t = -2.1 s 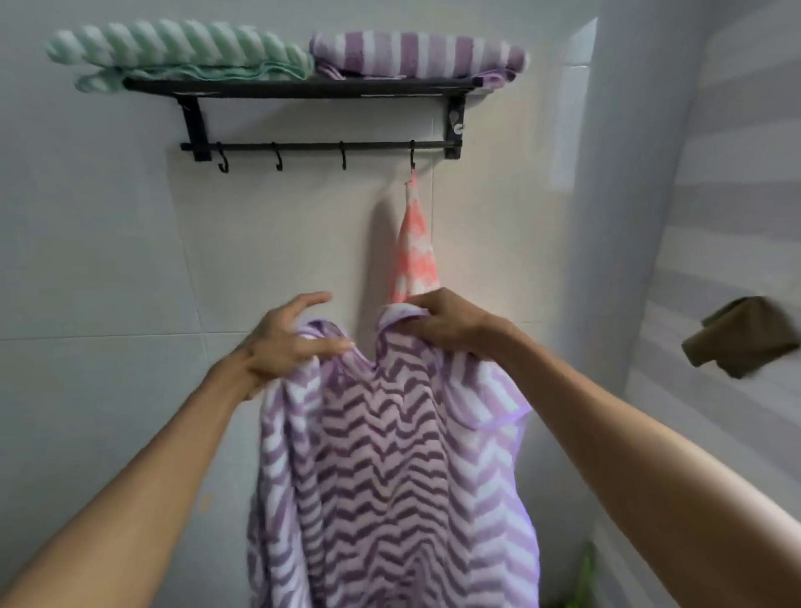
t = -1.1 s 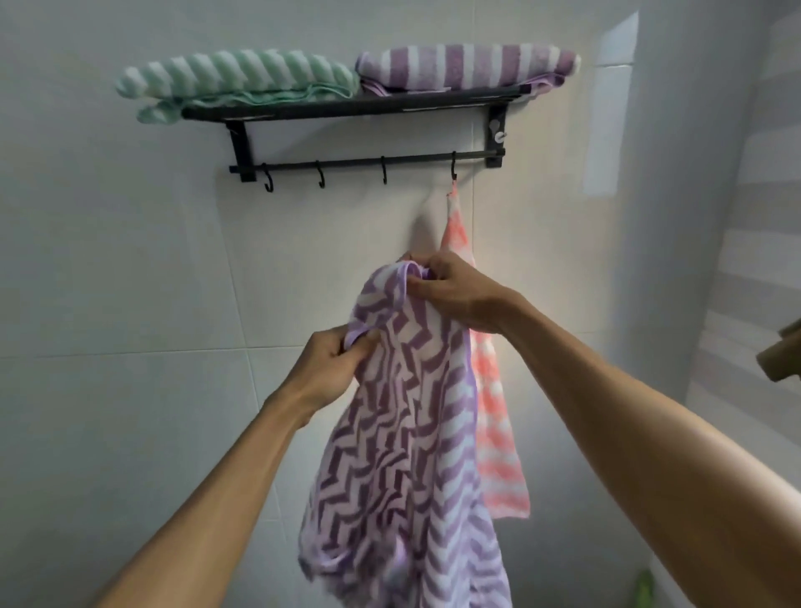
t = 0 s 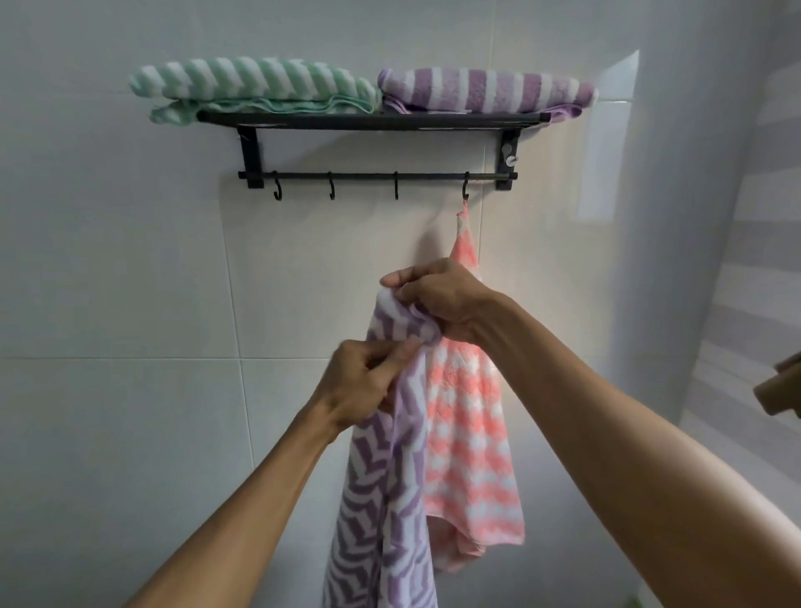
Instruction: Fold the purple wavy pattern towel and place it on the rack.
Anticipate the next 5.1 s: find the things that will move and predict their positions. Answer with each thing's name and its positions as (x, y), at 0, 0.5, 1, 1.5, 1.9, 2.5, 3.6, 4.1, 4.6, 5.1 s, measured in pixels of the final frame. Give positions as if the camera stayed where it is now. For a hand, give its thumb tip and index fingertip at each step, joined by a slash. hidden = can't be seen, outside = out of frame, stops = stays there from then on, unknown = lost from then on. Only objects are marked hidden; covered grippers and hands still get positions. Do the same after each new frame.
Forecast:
purple wavy pattern towel: (386, 464) (398, 445) (383, 486) (378, 503) (383, 473) (390, 485) (389, 502) (380, 507) (381, 509) (333, 478)
left hand: (414, 336)/(394, 378) (367, 338)/(370, 350) (380, 349)/(368, 340) (366, 348)/(365, 353) (291, 365)/(293, 382) (286, 393)/(286, 402) (348, 362)/(360, 360) (332, 370)/(346, 362) (343, 373)/(353, 361) (231, 327)/(244, 320)
right hand: (405, 303)/(388, 296) (442, 264)/(420, 267) (393, 342)/(405, 357) (365, 382)/(364, 368) (437, 333)/(434, 348) (416, 341)/(419, 360) (358, 365)/(358, 356) (330, 352)/(338, 362) (340, 351)/(355, 361) (396, 458)/(420, 455)

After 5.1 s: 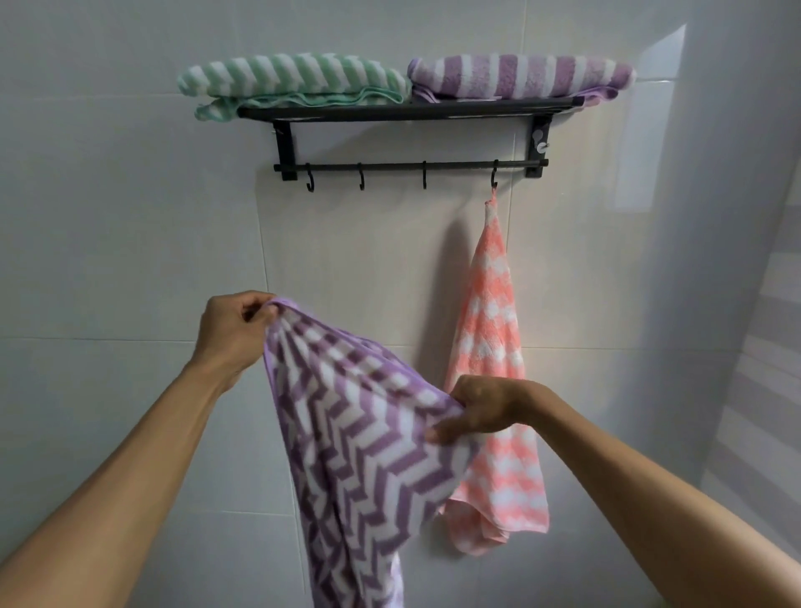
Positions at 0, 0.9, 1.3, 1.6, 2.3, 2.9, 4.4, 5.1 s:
purple wavy pattern towel: (363, 451) (364, 428) (378, 428) (382, 432) (372, 446) (374, 430) (358, 497) (369, 487)
left hand: (271, 310)/(283, 303) (239, 290)/(246, 287) (250, 290)/(251, 290) (248, 289)/(248, 288) (243, 289)/(238, 287) (279, 360)/(285, 367) (266, 341)/(276, 353) (268, 352)/(273, 348)
right hand: (423, 435)/(445, 435) (478, 300)/(492, 287) (486, 279)/(496, 287) (497, 263)/(501, 275) (490, 266)/(493, 276) (453, 341)/(461, 335) (444, 403)/(442, 407) (464, 374)/(448, 382)

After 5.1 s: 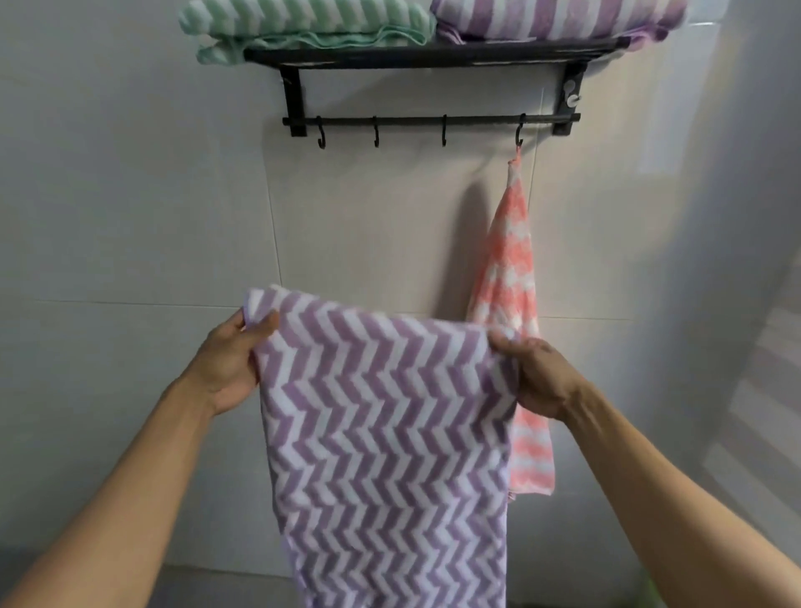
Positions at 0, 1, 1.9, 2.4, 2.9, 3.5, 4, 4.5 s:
purple wavy pattern towel: (390, 451) (399, 473) (411, 469) (393, 462) (398, 467) (411, 470) (405, 482) (394, 428)
left hand: (286, 315)/(289, 312) (310, 381)/(313, 371) (299, 367)/(301, 371) (284, 331)/(288, 335) (291, 322)/(276, 304) (307, 369)/(298, 336) (302, 368)/(293, 354) (299, 298)/(283, 282)
right hand: (488, 341)/(470, 350) (492, 375)/(485, 389) (496, 375)/(489, 349) (516, 342)/(512, 343) (513, 329)/(512, 324) (520, 356)/(519, 340) (517, 364)/(520, 355) (519, 295)/(523, 286)

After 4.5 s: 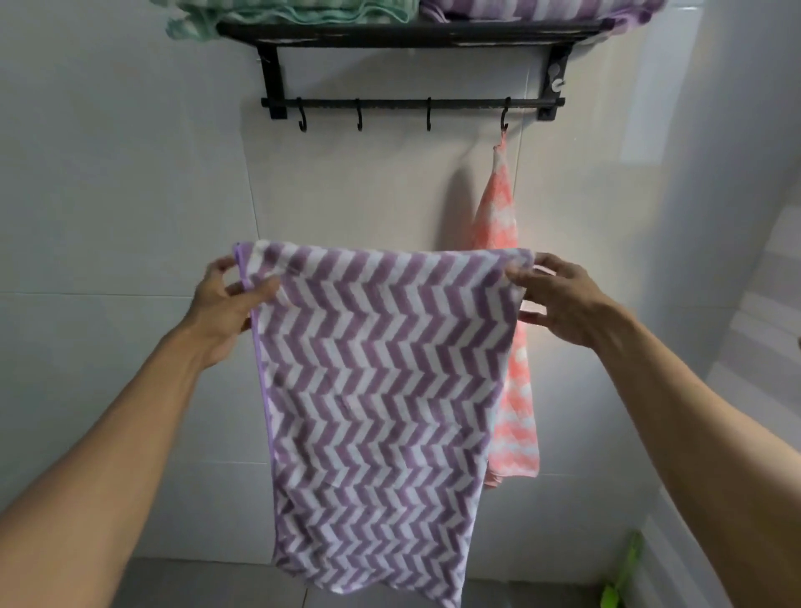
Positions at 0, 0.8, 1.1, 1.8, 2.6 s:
purple wavy pattern towel: (379, 414) (382, 445) (398, 449) (382, 424) (378, 422)
left hand: (280, 285)/(263, 269) (284, 319)/(299, 320) (289, 350)/(304, 358) (286, 323)/(250, 304) (287, 343)/(275, 322)
right hand: (503, 280)/(507, 271) (482, 333)/(473, 348) (484, 350)/(477, 371) (478, 316)/(487, 327) (476, 333)/(475, 323)

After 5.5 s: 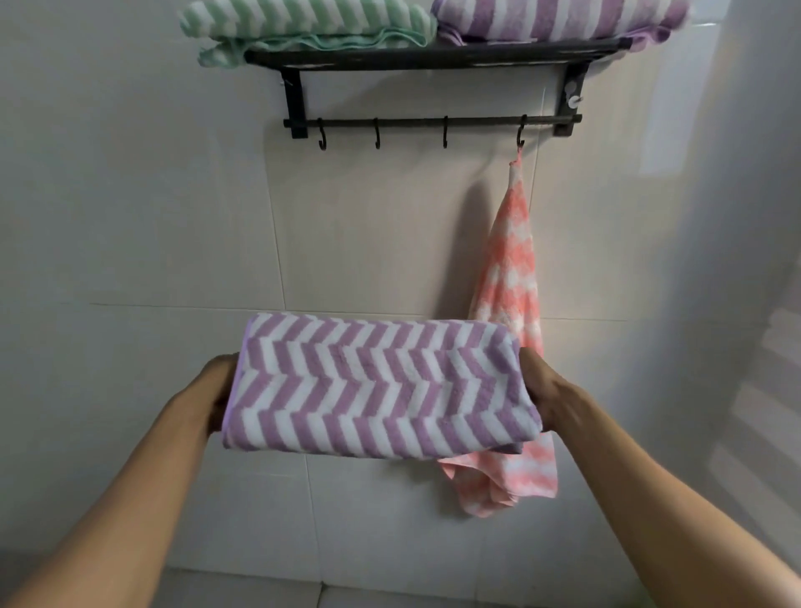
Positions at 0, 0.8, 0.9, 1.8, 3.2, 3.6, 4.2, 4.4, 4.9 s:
purple wavy pattern towel: (379, 386) (348, 367) (339, 355) (348, 244) outside outside stops
left hand: (259, 361)/(267, 375) (226, 322)/(235, 335) (213, 306)/(223, 325) (99, 173)/(134, 232) outside outside/(213, 5) outside outside outside/(213, 17)
right hand: (496, 339)/(472, 375) (439, 342)/(442, 339) (432, 331)/(435, 325) (512, 228)/(506, 247) outside outside outside outside outside

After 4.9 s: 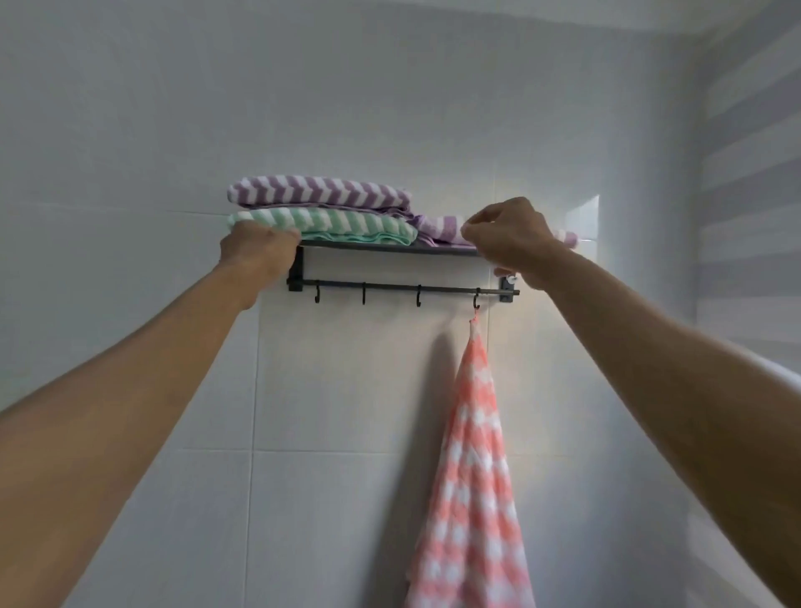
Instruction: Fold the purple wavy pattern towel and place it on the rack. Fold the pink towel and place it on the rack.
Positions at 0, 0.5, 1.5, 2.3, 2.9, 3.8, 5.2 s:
pink and white towel: (473, 489) (473, 489) (473, 489) (486, 354) (496, 388) (541, 505) (296, 524)
left hand: (294, 227)/(278, 235) (419, 390)/(410, 399) (462, 378)/(455, 373) (472, 342)/(475, 348) (488, 366)/(489, 374) (383, 346)/(383, 354) (260, 400)/(255, 411)
right hand: (478, 232)/(464, 238) (537, 377)/(530, 378) (492, 361)/(493, 357) (480, 323)/(486, 330) (493, 353)/(490, 356) (547, 484)/(549, 488) (341, 446)/(337, 435)

